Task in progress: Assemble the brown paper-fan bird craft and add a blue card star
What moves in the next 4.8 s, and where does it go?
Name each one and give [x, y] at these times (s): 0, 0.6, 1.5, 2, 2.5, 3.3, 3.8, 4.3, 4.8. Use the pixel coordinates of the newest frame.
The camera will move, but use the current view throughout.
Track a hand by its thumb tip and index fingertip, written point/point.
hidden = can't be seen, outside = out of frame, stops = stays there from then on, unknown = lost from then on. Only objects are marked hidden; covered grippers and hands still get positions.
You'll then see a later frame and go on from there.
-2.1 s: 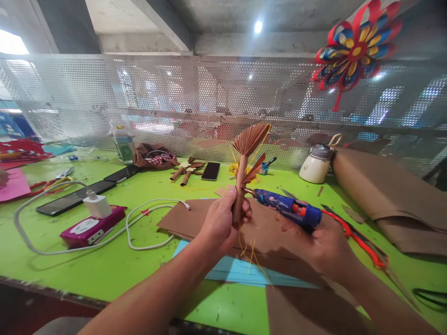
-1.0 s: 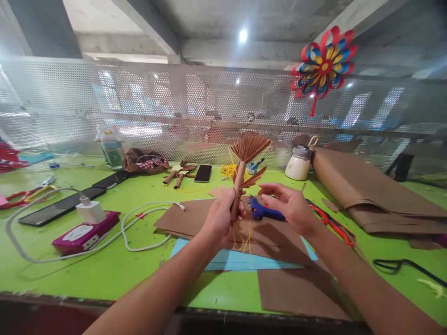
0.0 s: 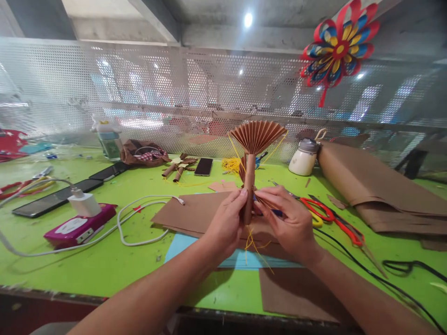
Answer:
brown paper-fan bird: [250, 171] [251, 168] [253, 169] [252, 168] [250, 166] [235, 158] [237, 162] [245, 165] [244, 165]
blue hot glue gun: [272, 210] [272, 210] [272, 210] [272, 210] [272, 210] [261, 205] [273, 199] [295, 188] [288, 189]
left hand: [252, 192]/[258, 193] [253, 190]/[259, 190] [254, 190]/[260, 194] [252, 188]/[255, 193] [250, 188]/[252, 195] [241, 183]/[231, 185] [240, 185]/[235, 190] [245, 187]/[244, 195] [247, 188]/[245, 196]
right hand: [261, 207]/[254, 195] [261, 212]/[256, 192] [261, 216]/[258, 192] [262, 213]/[259, 189] [269, 204]/[267, 185] [270, 212]/[261, 204] unknown

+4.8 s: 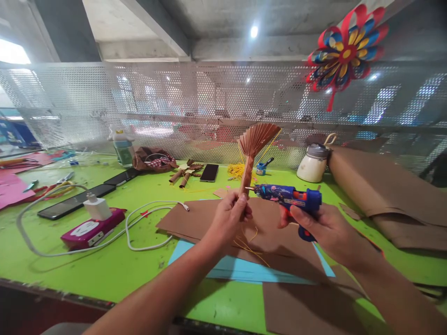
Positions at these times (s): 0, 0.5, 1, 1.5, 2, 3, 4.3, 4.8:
brown paper-fan bird: [247, 172] [247, 173] [246, 173] [241, 172] [242, 175] [274, 193] [260, 189] [258, 186]
blue hot glue gun: [292, 198] [291, 198] [291, 198] [290, 196] [269, 214] [291, 227] stops
left hand: [250, 196]/[248, 204] [250, 196]/[247, 205] [248, 195]/[246, 204] [244, 193]/[244, 200] [245, 195]/[246, 202] [262, 215]/[261, 218] [255, 206]/[252, 218] [254, 204]/[254, 214]
right hand: [290, 209]/[283, 221] [290, 209]/[286, 225] [288, 209]/[285, 222] [288, 207]/[286, 220] [273, 223]/[270, 216] [285, 188]/[288, 190] [264, 216]/[259, 208] [257, 226]/[253, 201]

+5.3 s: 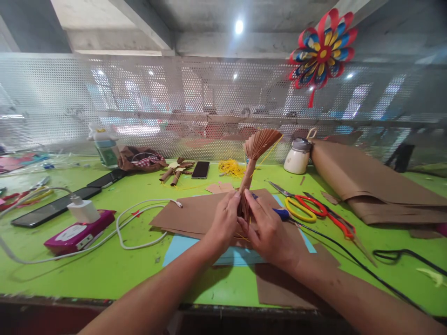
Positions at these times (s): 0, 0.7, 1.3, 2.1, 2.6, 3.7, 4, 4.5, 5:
brown paper-fan bird: [247, 176] [247, 174] [247, 173] [247, 173] [239, 174] [219, 166] [224, 161] [227, 164] [224, 168]
left hand: [241, 195]/[245, 204] [245, 195]/[249, 201] [244, 195]/[247, 202] [244, 194]/[247, 203] [239, 196]/[241, 199] [228, 181]/[230, 186] [230, 182]/[233, 185] [231, 181]/[237, 182] [229, 180]/[234, 185]

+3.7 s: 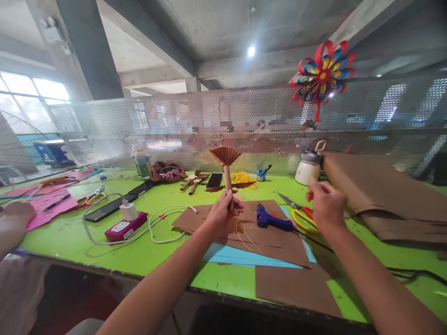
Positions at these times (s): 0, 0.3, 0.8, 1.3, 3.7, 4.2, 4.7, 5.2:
brown paper-fan bird: [228, 178] [231, 174] [233, 177] [231, 180] [248, 192] [230, 190] [222, 207] [222, 206]
left hand: [234, 191]/[237, 195] [235, 192]/[240, 194] [236, 190]/[242, 192] [235, 190]/[240, 194] [248, 207]/[245, 217] [232, 200]/[232, 206] [223, 206]/[218, 219] [218, 207]/[210, 214]

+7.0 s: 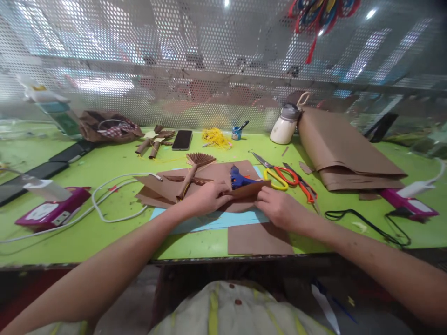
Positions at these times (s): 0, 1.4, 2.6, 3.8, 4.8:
stack of long brown paper sheets: [217, 185] [214, 182] [213, 175] [213, 180] [208, 179]
light blue card sheets: [217, 221] [217, 221] [226, 205] [214, 204] [212, 209]
left hand: [232, 195]/[229, 199] [229, 190]/[226, 196] [225, 190]/[216, 198] [226, 192]/[222, 196] [226, 197]/[219, 203]
right hand: [262, 204]/[262, 209] [260, 202]/[257, 207] [264, 217]/[263, 219] [282, 248]/[272, 246] [280, 229]/[278, 224]

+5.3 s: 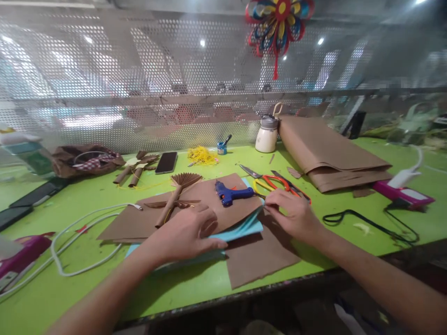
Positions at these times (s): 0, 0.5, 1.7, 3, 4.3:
stack of long brown paper sheets: [196, 206] [202, 200] [197, 201] [198, 204] [204, 200]
light blue card sheets: [207, 239] [217, 239] [210, 241] [207, 236] [217, 240]
right hand: [268, 207]/[266, 211] [271, 212]/[270, 215] [255, 198]/[252, 201] [258, 218]/[254, 222] [262, 200]/[263, 205]

